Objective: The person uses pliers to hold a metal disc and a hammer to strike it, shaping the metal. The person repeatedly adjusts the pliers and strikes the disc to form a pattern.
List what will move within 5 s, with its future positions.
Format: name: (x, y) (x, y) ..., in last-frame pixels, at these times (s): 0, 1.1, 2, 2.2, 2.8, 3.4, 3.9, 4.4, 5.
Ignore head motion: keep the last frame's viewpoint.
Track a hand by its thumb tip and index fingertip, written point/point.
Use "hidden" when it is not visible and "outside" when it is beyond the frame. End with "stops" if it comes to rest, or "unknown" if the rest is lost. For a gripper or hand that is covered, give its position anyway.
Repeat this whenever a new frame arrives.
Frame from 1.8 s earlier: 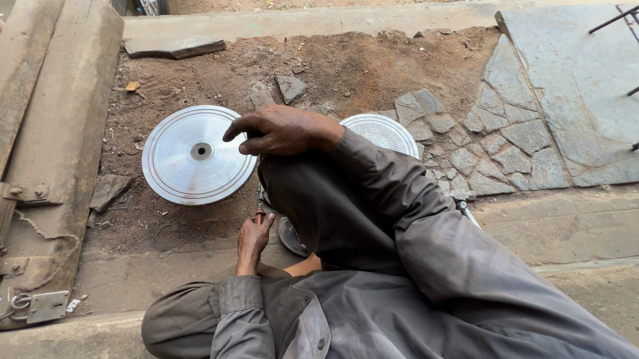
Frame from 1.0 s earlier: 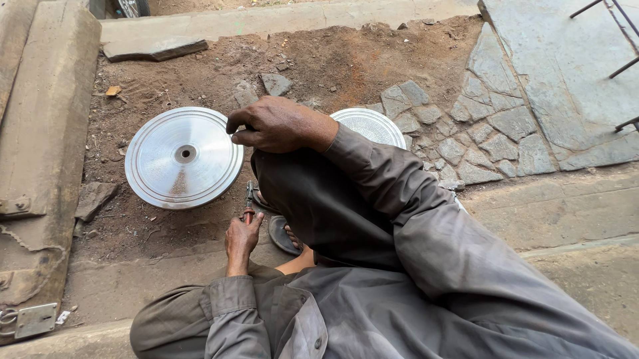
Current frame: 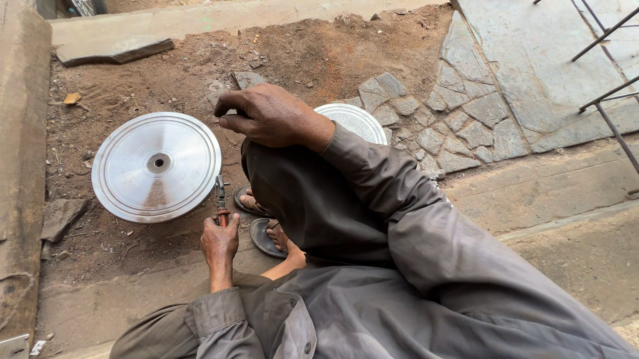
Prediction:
round silver metal disc with grooved rim: (159, 165) (159, 165) (166, 158) (172, 162) (183, 175) (186, 183) (189, 185) stops
red-handled pliers: (222, 205) (198, 187) (100, 163) (107, 164) (115, 178) (111, 216) (113, 211) (171, 156) (216, 154)
left hand: (236, 216)/(216, 225) (214, 189)/(204, 196) (118, 168)/(108, 179) (123, 170)/(109, 178) (132, 182)/(116, 192) (131, 212)/(124, 227) (131, 211)/(118, 227) (186, 159)/(171, 175) (226, 161)/(207, 173)
right hand: (219, 126)/(218, 117) (273, 144)/(276, 141) (240, 162)/(237, 165) (242, 164)/(240, 167) (247, 168)/(247, 172) (232, 148)/(233, 152) (236, 144)/(240, 150) (289, 179)/(299, 169) (229, 139)/(226, 140)

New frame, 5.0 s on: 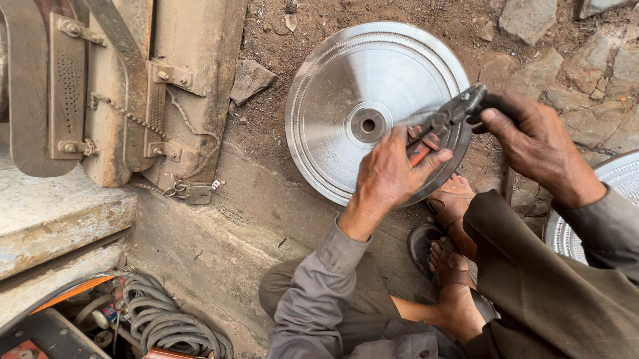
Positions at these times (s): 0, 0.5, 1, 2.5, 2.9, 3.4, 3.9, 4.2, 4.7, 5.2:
red-handled pliers: (441, 123) (439, 136) (434, 120) (389, 69) (391, 69) (393, 69) (393, 71) (394, 70) (397, 68) (401, 70)
small hammer with wooden handle: (509, 179) (509, 179) (509, 179) (522, 137) (530, 133) (601, 58) (557, 60) (531, 70) (540, 67) (505, 30)
left hand: (450, 159)/(407, 135) (448, 167)/(410, 150) (443, 154)/(402, 135) (407, 94)/(367, 97) (406, 95)/(365, 95) (405, 96)/(364, 96) (404, 98)/(362, 98) (409, 97)/(365, 98) (407, 98)/(366, 98) (406, 90)/(372, 100)
right hand: (486, 115)/(476, 103) (469, 119)/(460, 118) (463, 104)/(457, 100) (507, 153)/(526, 145) (518, 134)/(513, 136) (559, 104)/(561, 65) (531, 106)/(543, 49) (515, 114)/(519, 62) (524, 118)/(526, 69) (519, 44)/outside

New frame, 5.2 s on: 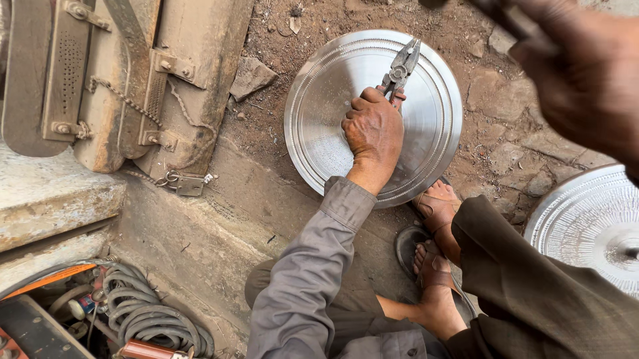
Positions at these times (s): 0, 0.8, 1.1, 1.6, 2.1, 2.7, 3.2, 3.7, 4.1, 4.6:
small hammer with wooden handle: (491, 12) (497, 58) (498, 61) (501, 56) (444, 40) (506, 57) (498, 54) (438, 48) (509, 47) (507, 51)
left hand: (401, 95)/(369, 102) (406, 102)/(367, 103) (408, 102)/(368, 102) (405, 102)/(367, 101) (402, 98)/(375, 105) (411, 104)/(370, 105) (409, 106)/(369, 105) (405, 100)/(373, 104) (411, 106)/(372, 106) (412, 106)/(372, 106)
right hand: (505, 54)/outside (510, 96)/(517, 52) (512, 99)/(516, 56) (517, 96)/(525, 51) (485, 73)/(469, 38) (519, 99)/(528, 54) (518, 97)/(521, 52) (481, 86)/(462, 57) (529, 96)/(538, 50) (524, 98)/(532, 53)

